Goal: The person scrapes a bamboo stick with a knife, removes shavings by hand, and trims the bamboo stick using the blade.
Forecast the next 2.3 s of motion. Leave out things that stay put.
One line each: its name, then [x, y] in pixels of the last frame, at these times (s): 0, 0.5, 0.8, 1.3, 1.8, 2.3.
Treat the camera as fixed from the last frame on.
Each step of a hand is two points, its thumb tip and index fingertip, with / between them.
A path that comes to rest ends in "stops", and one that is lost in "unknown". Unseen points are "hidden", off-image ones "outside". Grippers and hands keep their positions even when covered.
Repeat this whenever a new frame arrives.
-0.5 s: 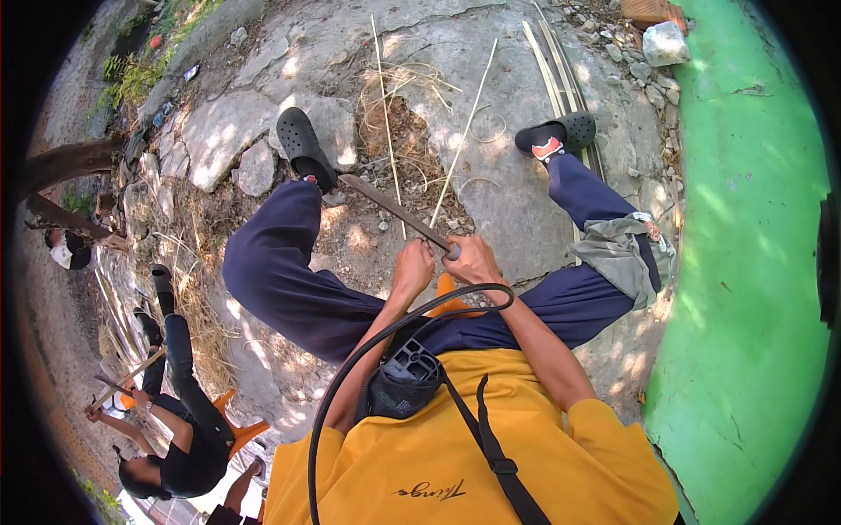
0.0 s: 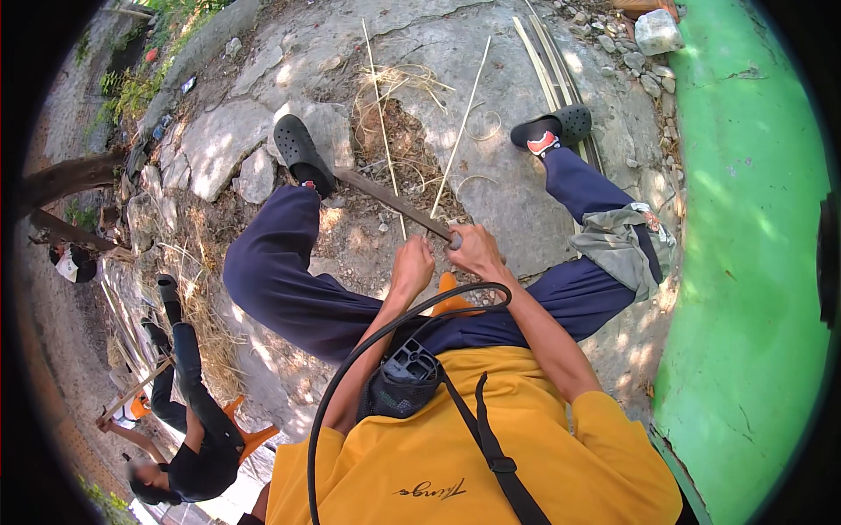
long metal knife: [401, 207] [417, 202] [436, 183] [458, 211] [536, 166] [421, 196]
thin bamboo stick: [460, 136] [462, 143] [466, 149] [456, 138] [441, 104] [466, 128]
left hand: [424, 238]/[423, 245] [427, 244]/[427, 255] [428, 249]/[424, 258] [412, 230]/[420, 243] [396, 227]/[419, 236] [429, 221]/[432, 228]
right hand: [449, 241]/[450, 232] [455, 241]/[457, 229] [468, 221]/[471, 211] [464, 247]/[469, 242] [517, 229]/[523, 234] [455, 243]/[461, 230]

